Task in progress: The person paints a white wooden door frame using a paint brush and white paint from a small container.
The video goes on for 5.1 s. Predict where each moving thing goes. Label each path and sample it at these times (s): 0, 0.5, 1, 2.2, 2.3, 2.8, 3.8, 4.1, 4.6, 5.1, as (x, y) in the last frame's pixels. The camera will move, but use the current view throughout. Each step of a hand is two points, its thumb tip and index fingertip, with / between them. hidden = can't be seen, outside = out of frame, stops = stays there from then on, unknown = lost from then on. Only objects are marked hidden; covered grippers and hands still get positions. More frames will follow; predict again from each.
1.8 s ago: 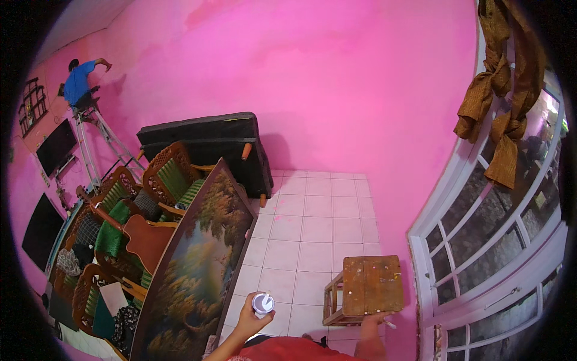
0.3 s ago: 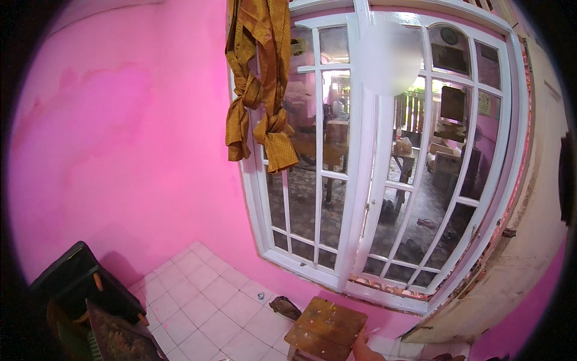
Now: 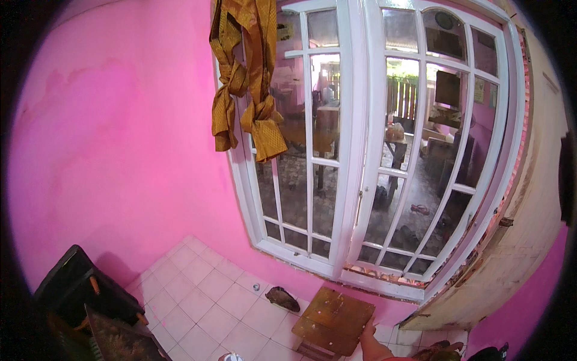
small plastic cup of white paint: (232, 357) (239, 352) (237, 350) (233, 358) (232, 358) (236, 355) (248, 357) (249, 357) (241, 356) (238, 354)
small paint brush: (375, 325) (384, 324) (397, 314) outside outside outside outside outside outside outside
left hand: outside/(231, 354) (254, 358)/(237, 344) (251, 355)/(236, 340) outside/(236, 350) outside/(236, 350) outside/(240, 347) outside/(250, 350) outside/(251, 351) outside/(244, 350) outside/(239, 348)
right hand: (375, 314)/(366, 323) (382, 316)/(370, 326) (385, 316)/(387, 324) outside outside outside outside outside outside outside

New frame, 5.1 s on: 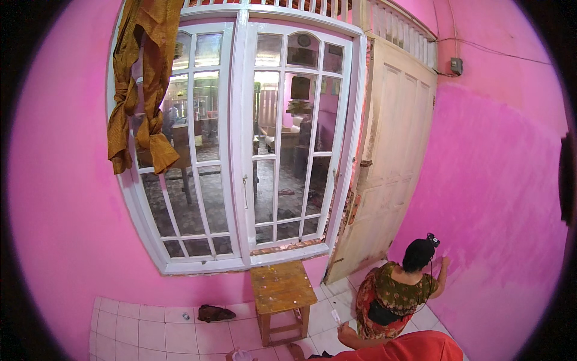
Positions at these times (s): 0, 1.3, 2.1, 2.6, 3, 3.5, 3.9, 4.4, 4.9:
small plastic cup of white paint: (242, 356) (243, 357) outside outside outside outside outside outside (261, 347)
small paint brush: (337, 319) (337, 318) (340, 321) (337, 321) (336, 322) (340, 325) (344, 320) (347, 307) (332, 281)
left hand: (256, 359)/(237, 350) (259, 360)/(239, 350) outside/(243, 354) outside/(237, 357) outside/(234, 360) outside/(236, 360) outside/(240, 359) outside/(244, 354) (277, 347)/(257, 338)
right hand: (340, 328)/(345, 323) (337, 324)/(341, 321) (340, 330)/(343, 326) (339, 335)/(341, 331) (336, 332)/(342, 331) (340, 335)/(346, 334) (343, 329)/(348, 330) (340, 317)/(347, 318) (321, 292)/(328, 293)

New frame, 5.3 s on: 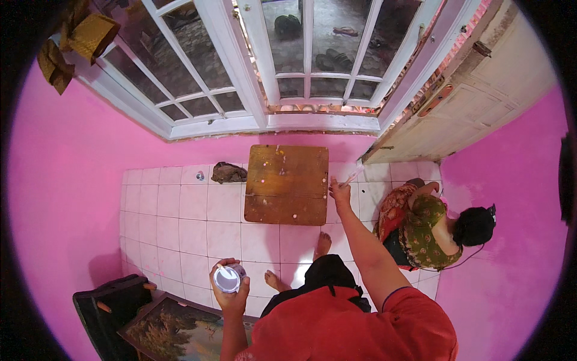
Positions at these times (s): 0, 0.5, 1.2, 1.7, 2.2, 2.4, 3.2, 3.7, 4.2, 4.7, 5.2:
small plastic cup of white paint: (228, 279) (239, 257) (252, 254) (249, 255) (211, 271) (190, 280) (134, 293) (102, 253) (98, 205) (101, 201) (89, 215)
small paint brush: (348, 181) (342, 170) (384, 161) (404, 153) (375, 189) (336, 198) (233, 199) (164, 192) (227, 249) (192, 293) (171, 286)
paint-spattered wooden stool: (286, 185) (287, 187) (336, 179) (342, 175) (350, 175) stops
left hand: (250, 277)/(226, 261) (262, 253)/(230, 240) (274, 252)/(247, 237) (269, 253)/(241, 237) (227, 272)/(205, 257) (203, 281)/(183, 267) (140, 288)/(129, 285) (108, 252)/(99, 246) (102, 209)/(99, 197) (104, 210)/(103, 195) (93, 223)/(90, 210)
right hand: (333, 177)/(335, 184) (327, 169)/(324, 178) (373, 157)/(369, 167) (388, 158)/(395, 164) (359, 202)/(364, 201) (324, 215)/(328, 214) (238, 212)/(242, 208) (167, 205)/(171, 201) (216, 255)/(224, 260) (183, 292)/(187, 298) (164, 285)/(167, 290)

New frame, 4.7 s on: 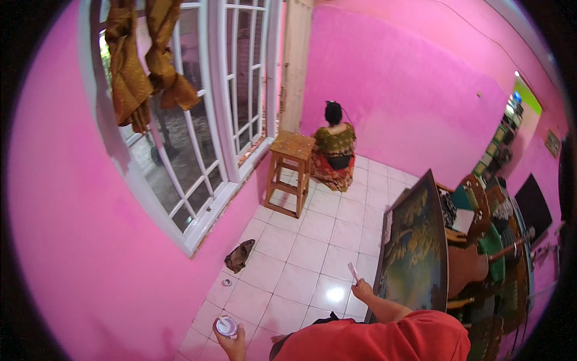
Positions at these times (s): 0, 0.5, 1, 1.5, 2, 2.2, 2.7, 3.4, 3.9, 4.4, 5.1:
small plastic cup of white paint: (226, 327) outside outside outside outside outside outside outside outside outside outside
small paint brush: (353, 273) (346, 316) (345, 324) (295, 331) (305, 331) (299, 329) (291, 324) (266, 307) (258, 313) (268, 316) (284, 316)
left hand: (241, 327)/(220, 317) outside/(230, 357) outside outside outside outside outside outside outside outside outside
right hand: (353, 286)/(360, 285) (345, 328)/(351, 327) (341, 336)/(348, 334) (296, 344)/(303, 342) (306, 343)/(313, 340) (301, 342)/(307, 337) (293, 335)/(299, 332) (272, 317)/(275, 312) (265, 327)/(269, 320) (276, 325)/(280, 320) (288, 326)/(294, 322)

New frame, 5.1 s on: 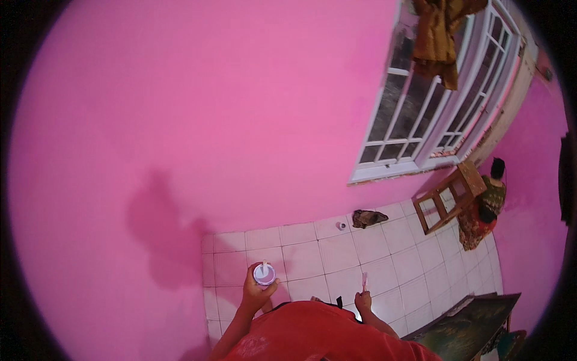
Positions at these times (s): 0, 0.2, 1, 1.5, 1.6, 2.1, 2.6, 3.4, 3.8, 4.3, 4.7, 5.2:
small plastic cup of white paint: (264, 275) (282, 270) (357, 235) (370, 209) (365, 209) (345, 214) (347, 215) (371, 205) (374, 200) (372, 199) (371, 195) (371, 191)
small paint brush: (364, 283) (371, 282) (399, 292) (419, 239) (417, 226) (395, 175) (382, 140) (376, 130) (377, 127) (375, 136) (387, 170) (417, 206)
left hand: (280, 281)/(265, 265) (298, 277)/(283, 259) (366, 243)/(360, 224) (380, 215)/(370, 199) (376, 215)/(366, 201) (357, 217)/(343, 204) (357, 216)/(341, 203) (380, 204)/(364, 196) (383, 201)/(367, 192) (381, 200)/(366, 189) unknown
right hand: (357, 292)/(363, 294) (365, 291)/(370, 293) (401, 298)/(396, 302) (419, 244)/(420, 247) (417, 231)/(418, 234) (401, 184)/(401, 184) (389, 150)/(388, 148) (385, 140)/(384, 136) (386, 137)/(385, 133) (383, 146)/(382, 144) (394, 177)/(393, 175) (420, 210)/(420, 212)

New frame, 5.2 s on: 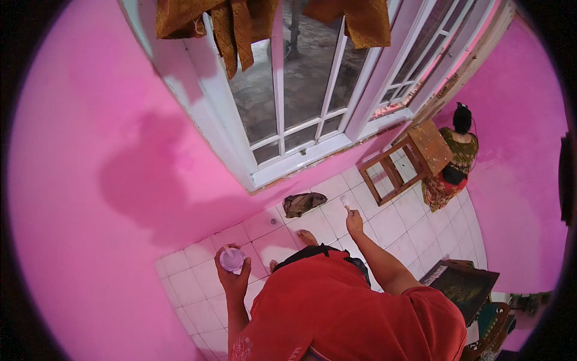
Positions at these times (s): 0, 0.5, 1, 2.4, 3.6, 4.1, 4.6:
small plastic cup of white paint: (233, 260) (252, 263) (264, 266) (369, 249) (364, 160) (385, 151) (406, 147)
small paint brush: (346, 204) (331, 230) (329, 226) (395, 243) (400, 155) (421, 154) (431, 149)
left hand: (249, 259)/(227, 246) (268, 268)/(253, 250) (281, 272)/(265, 254) (381, 257)/(369, 238) (375, 168)/(364, 154) (395, 160)/(384, 145) (414, 156)/(409, 144)
right hand: (350, 211)/(352, 210) (333, 242)/(331, 236) (336, 242)/(332, 237) (396, 254)/(393, 249) (405, 165)/(404, 171) (424, 164)/(420, 167) (432, 160)/(430, 163)

